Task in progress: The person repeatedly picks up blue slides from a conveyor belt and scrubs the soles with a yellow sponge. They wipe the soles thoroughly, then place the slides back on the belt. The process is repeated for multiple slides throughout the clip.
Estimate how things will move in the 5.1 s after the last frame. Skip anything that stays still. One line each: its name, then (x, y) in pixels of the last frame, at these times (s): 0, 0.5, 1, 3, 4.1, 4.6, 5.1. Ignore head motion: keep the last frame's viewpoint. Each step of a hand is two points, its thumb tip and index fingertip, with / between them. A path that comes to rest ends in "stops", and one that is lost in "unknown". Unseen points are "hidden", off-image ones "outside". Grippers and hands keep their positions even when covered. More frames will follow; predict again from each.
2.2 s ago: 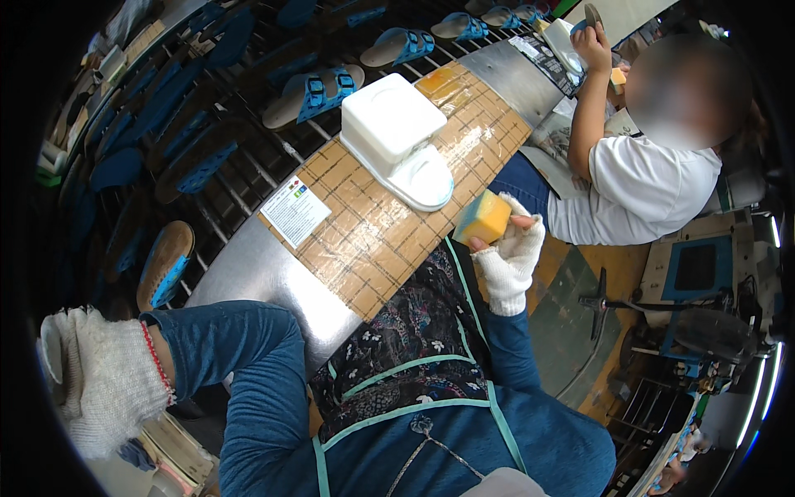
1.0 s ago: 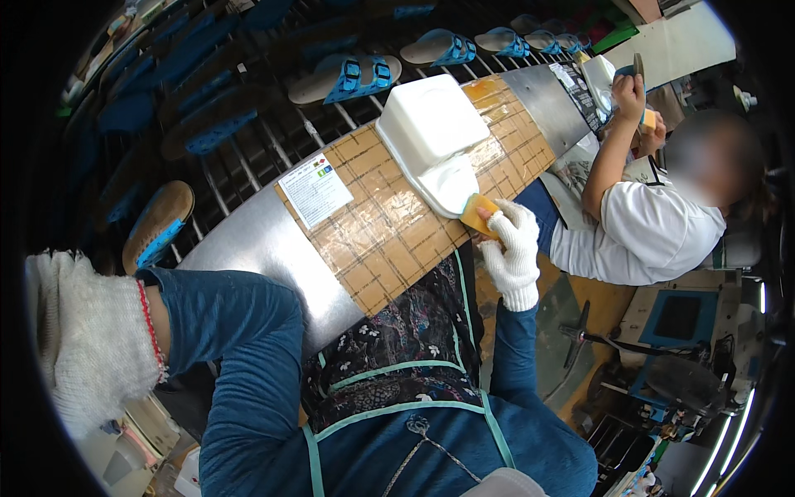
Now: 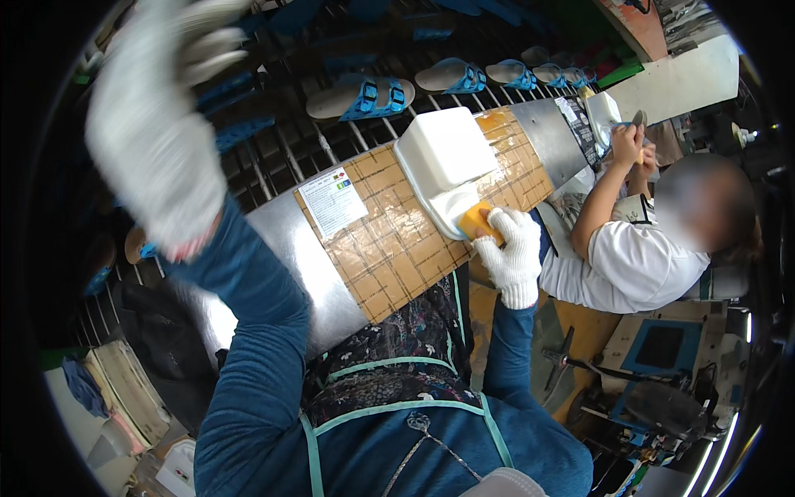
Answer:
yellow sponge: (479, 221) (470, 217) (468, 220) (403, 204) (405, 160) (340, 260) (376, 240)
blue slide with tan sole: (360, 98) (365, 100) (335, 179) (372, 224) (350, 172) (239, 157) (267, 155)
left hand: (151, 44)/(201, 5) (380, 99)/(356, 99) (370, 199)/(354, 185) (306, 213)/(352, 197) (280, 177)/(336, 138) (201, 236)/(216, 176) (210, 212)/(254, 160)
right hand: (474, 236)/(486, 213) (463, 236)/(477, 212) (464, 237)/(475, 217) (415, 235)/(416, 195) (408, 210)/(413, 161) (348, 291)/(350, 242) (363, 268)/(391, 226)

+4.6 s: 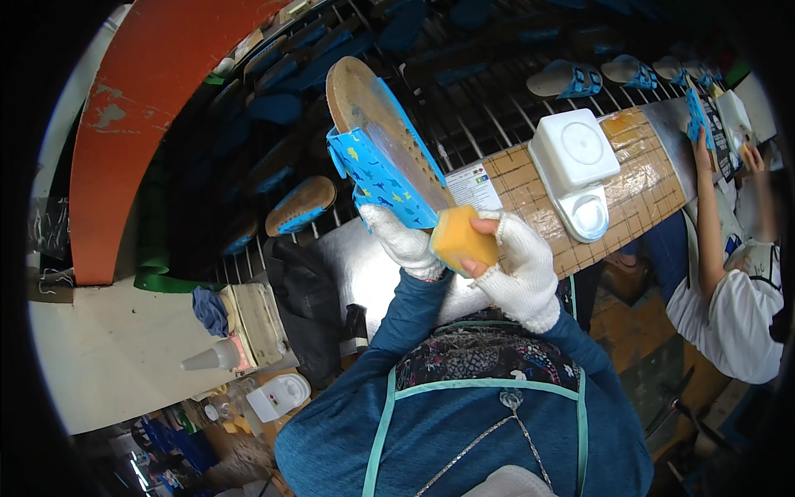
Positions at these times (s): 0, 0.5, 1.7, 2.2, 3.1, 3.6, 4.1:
yellow sponge: (463, 240) (496, 227) (562, 242) (596, 220) (534, 286) (549, 214) (548, 222)
blue slide with tan sole: (388, 152) (413, 151) (431, 140) (437, 160) (515, 214) (520, 240) (521, 234)
left hand: (351, 208)/(366, 166) (360, 192)/(398, 155) (380, 150)/(412, 122) (323, 250)/(351, 172) (487, 145)/(506, 148) (508, 171)/(522, 168) (513, 158)/(529, 169)
right hand: (467, 267)/(473, 226) (483, 250)/(509, 216) (559, 260)/(574, 236) (592, 242)/(601, 222) (544, 306)/(541, 279) (552, 248)/(556, 214) (553, 254)/(554, 221)

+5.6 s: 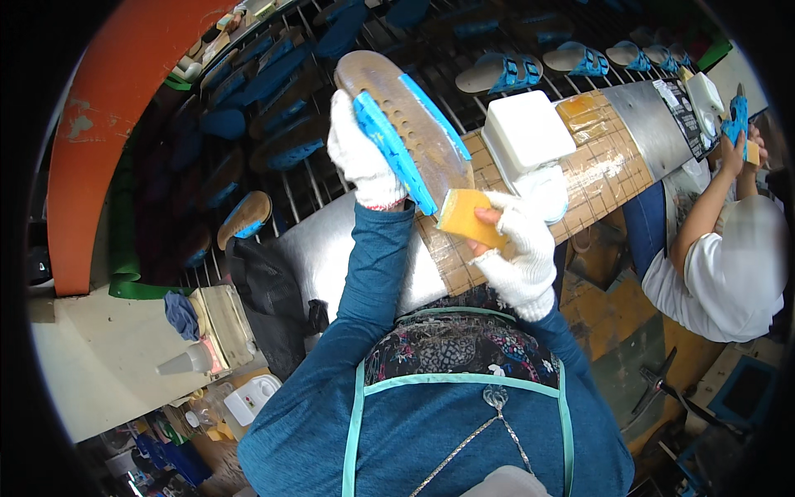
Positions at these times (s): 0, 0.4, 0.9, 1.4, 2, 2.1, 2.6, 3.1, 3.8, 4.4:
yellow sponge: (471, 216) (470, 226) (493, 206) (474, 226) (461, 229) (470, 228) (477, 232) (493, 225) (472, 210) (480, 242)
blue slide with tan sole: (404, 134) (382, 134) (396, 152) (381, 138) (384, 138) (380, 139) (328, 130) (390, 115) (362, 129) (362, 129)
blue slide with tan sole: (499, 73) (499, 73) (499, 73) (499, 73) (499, 73) (499, 73) (499, 73) (499, 73) (521, 74) (575, 93)
left hand: (334, 100)/(363, 92) (319, 115)/(333, 101) (311, 126)/(359, 97) (317, 110)/(337, 90) (314, 107)/(334, 88) (315, 109)/(331, 91) (283, 135)/(298, 124) (378, 136)/(372, 141) (468, 80)/(456, 80) (410, 133)/(405, 135)
right hand: (472, 247)/(477, 211) (466, 253)/(478, 217) (479, 223)/(509, 192) (475, 243)/(484, 211) (462, 255)/(463, 220) (461, 258)/(467, 222) (483, 242)/(482, 211) (505, 231)/(495, 201) (492, 211)/(473, 182) (491, 257)/(490, 207)

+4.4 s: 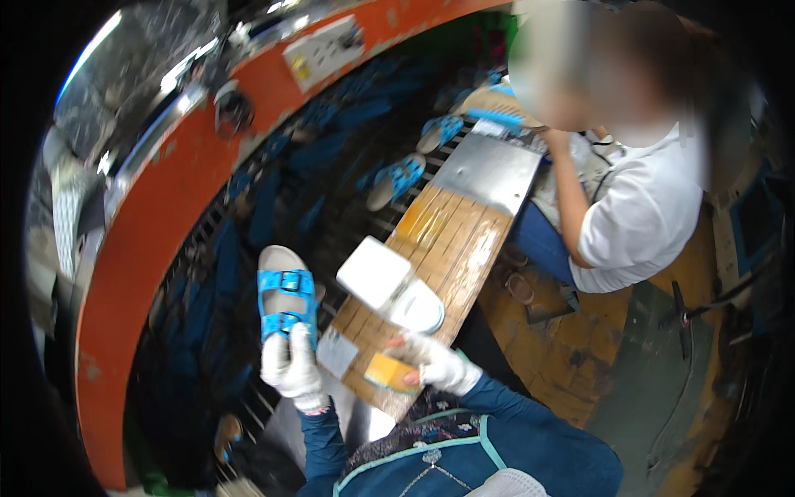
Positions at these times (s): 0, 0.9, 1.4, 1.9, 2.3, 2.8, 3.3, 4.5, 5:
yellow sponge: (391, 373) (438, 317) (361, 362) (347, 342) (349, 350) (359, 366) (356, 340) (360, 362) (357, 381)
blue slide with tan sole: (287, 304) (279, 368) (334, 373) (331, 375) (325, 374) (317, 353) (304, 356) (253, 356) (251, 361)
left hand: (298, 327)/(296, 329) (276, 376)/(309, 343) (324, 376)/(352, 351) (322, 376)/(348, 353) (316, 371)/(343, 347) (302, 345)/(339, 319) (288, 344)/(323, 312) (264, 379)/(277, 340) (258, 371)/(269, 334)
right hand: (404, 379)/(387, 343) (439, 326)/(437, 303) (386, 374)/(354, 354) (371, 361)/(340, 337) (376, 366)/(341, 347) (388, 379)/(352, 364) (379, 357)/(351, 336) (364, 378)/(362, 347) (367, 397)/(351, 371)

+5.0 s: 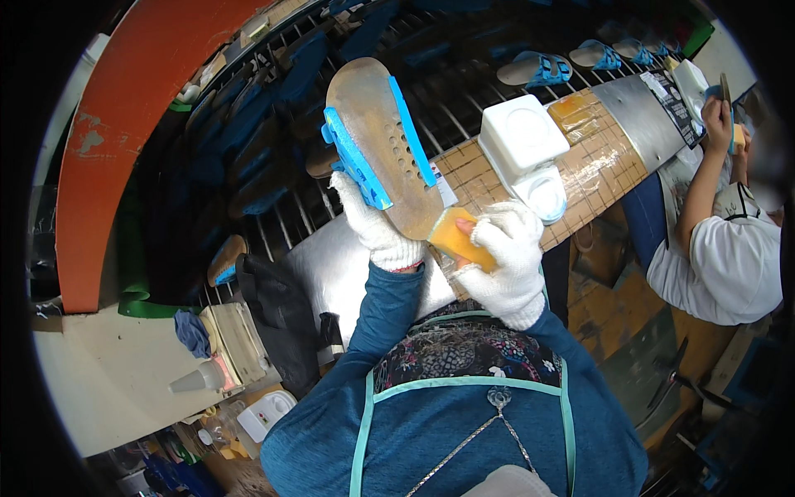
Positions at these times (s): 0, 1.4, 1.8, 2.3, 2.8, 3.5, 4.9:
yellow sponge: (461, 237) (555, 205) (546, 216) (493, 219) (497, 201) (487, 219) (452, 245)
blue slide with tan sole: (383, 149) (409, 145) (429, 197) (470, 227) (474, 234) (473, 212) (380, 165)
left hand: (332, 179)/(365, 141) (308, 186)/(339, 155) (379, 152)/(418, 144) (446, 157)/(459, 151) (462, 166)/(477, 163) (452, 143)/(471, 145) (312, 150)/(339, 135)
right hand: (460, 262)/(464, 223) (553, 224)/(561, 201) (544, 239)/(556, 207) (504, 254)/(496, 223) (509, 225)/(502, 195) (499, 244)/(492, 216) (464, 271)/(460, 240)

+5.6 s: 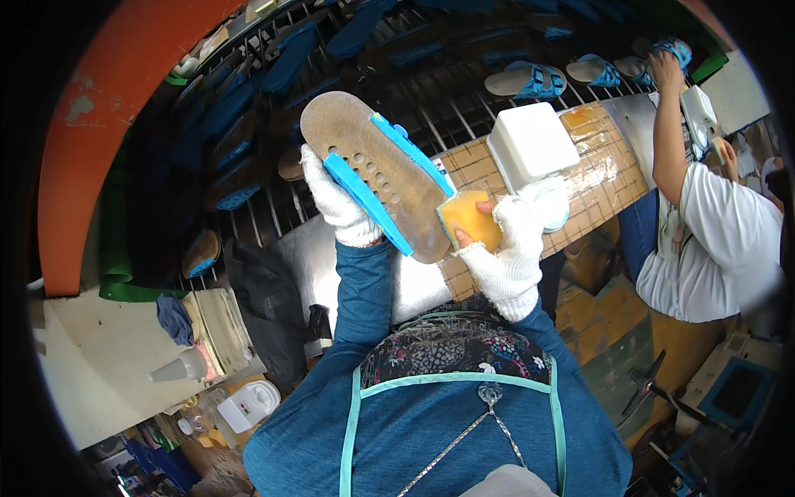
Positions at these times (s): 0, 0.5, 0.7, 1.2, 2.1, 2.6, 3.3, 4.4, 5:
yellow sponge: (470, 220) (458, 225) (446, 241) (466, 242) (464, 234) (497, 244) (493, 250) (569, 236) (555, 210)
blue slide with tan sole: (376, 176) (376, 173) (355, 164) (369, 163) (441, 152) (434, 81) (462, 99) stops
blue slide with tan sole: (525, 81) (525, 81) (525, 81) (525, 81) (525, 81) (525, 81) (525, 81) (441, 205) (414, 188)
left hand: (294, 155)/(342, 120) (291, 149)/(336, 118) (278, 151)/(299, 123) (293, 130)/(325, 108) (365, 115)/(390, 118) (390, 93)/(387, 93) (468, 94)/(459, 100) (442, 233)/(432, 229) (342, 194)/(395, 169)
right hand: (460, 240)/(482, 209) (457, 247)/(471, 216) (449, 268)/(455, 237) (463, 267)/(470, 238) (467, 256)/(472, 229) (517, 248)/(500, 224) (512, 257)/(491, 230) (559, 251)/(573, 234) (554, 224)/(561, 203)

